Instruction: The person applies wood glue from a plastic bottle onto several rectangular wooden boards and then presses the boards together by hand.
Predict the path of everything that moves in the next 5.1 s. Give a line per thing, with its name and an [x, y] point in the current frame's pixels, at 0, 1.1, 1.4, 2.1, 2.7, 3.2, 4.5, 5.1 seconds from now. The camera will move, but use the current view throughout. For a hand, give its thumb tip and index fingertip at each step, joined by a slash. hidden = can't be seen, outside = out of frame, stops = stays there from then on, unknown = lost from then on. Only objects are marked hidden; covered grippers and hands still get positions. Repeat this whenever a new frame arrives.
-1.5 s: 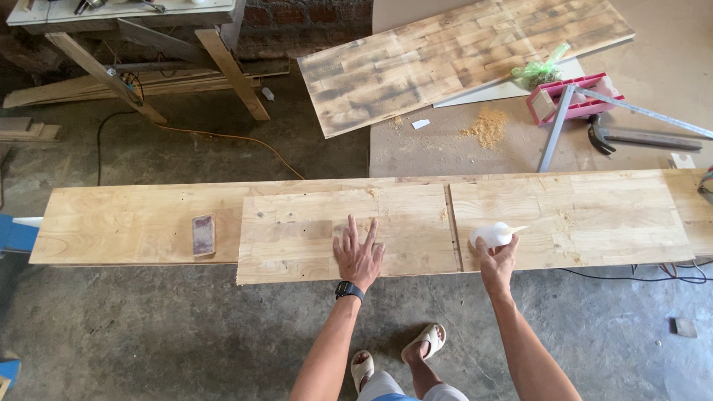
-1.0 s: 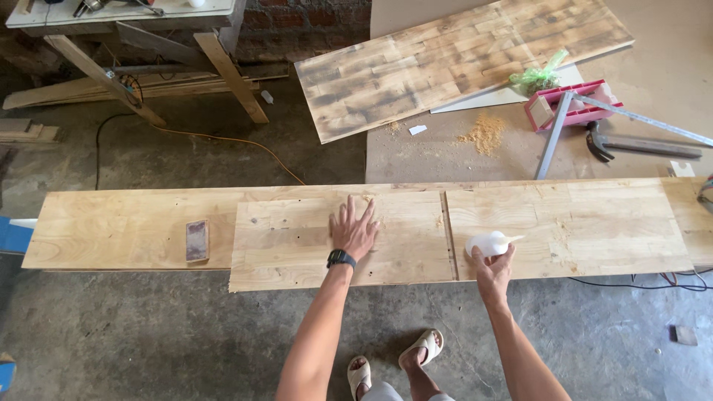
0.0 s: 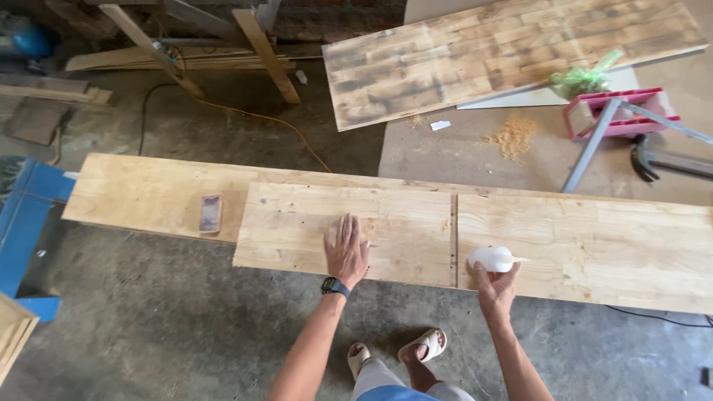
white plastic glue bottle: [492, 260] [509, 245] stops
left hand: [368, 243]/[362, 217] [324, 230]/[307, 208] [321, 225]/[301, 207] [314, 227]/[305, 206] [317, 204]/[318, 188] [313, 205]/[313, 189] stops
right hand: [476, 264]/[507, 255] [493, 254]/[525, 238] [547, 204]/[553, 191] [520, 146]/[517, 151] [376, 190]/[376, 184] [321, 194]/[323, 194] [316, 217]/[322, 195] [313, 214]/[318, 192]

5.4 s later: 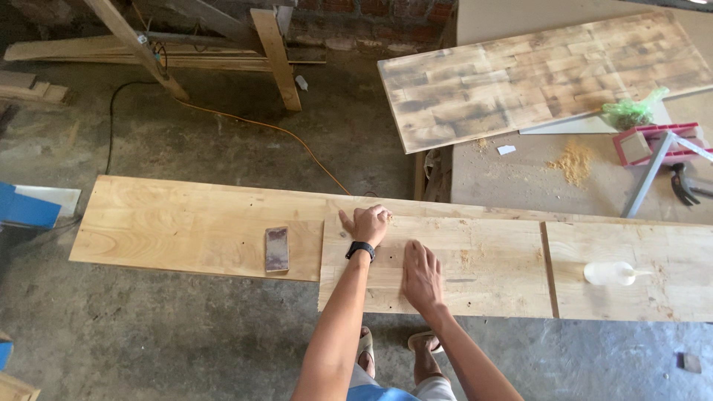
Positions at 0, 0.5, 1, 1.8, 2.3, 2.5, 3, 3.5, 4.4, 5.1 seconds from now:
right hand: [406, 265]/[406, 244] [408, 270]/[413, 250] [409, 269]/[413, 249] [425, 277]/[427, 260] [544, 188]/[559, 184] [547, 180]/[558, 175] [528, 172]/[524, 175] [389, 219]/[392, 218] [389, 233]/[388, 220] [388, 234]/[387, 218]

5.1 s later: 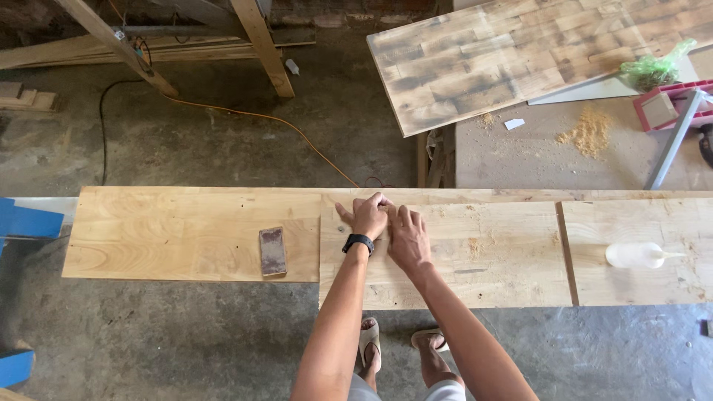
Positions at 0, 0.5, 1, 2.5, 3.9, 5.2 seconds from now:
white plastic glue bottle: [635, 255] [635, 255] [635, 255] [635, 255] [545, 257] [418, 231]
right hand: [390, 228]/[389, 210] [397, 239]/[393, 215] [404, 270]/[406, 248] [405, 271]/[406, 248] [515, 254]/[556, 242] [409, 239]/[425, 229]

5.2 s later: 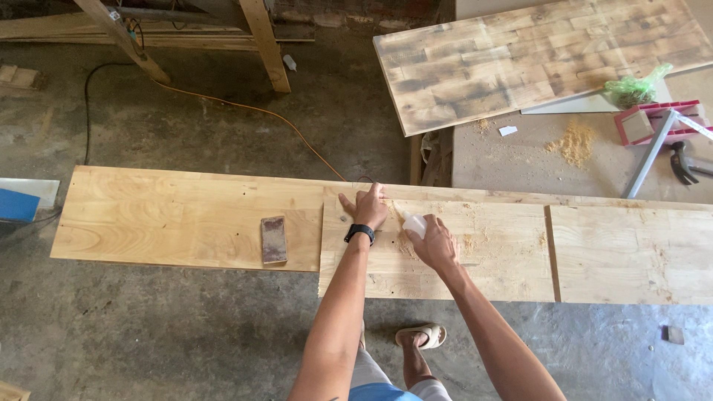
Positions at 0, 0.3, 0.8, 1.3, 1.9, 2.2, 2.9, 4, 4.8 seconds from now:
white plastic glue bottle: [416, 226] [417, 226] [492, 262] [497, 267] stops
left hand: [380, 207]/[385, 192] [380, 207]/[384, 190] [375, 207]/[382, 187] [386, 237]/[394, 218] [385, 252]/[389, 228] [401, 267]/[393, 230] [401, 266]/[397, 235] [389, 258]/[389, 239] [394, 262]/[394, 241]
right hand: [406, 233]/[421, 225] [410, 233]/[424, 225] [467, 260]/[498, 254] stops

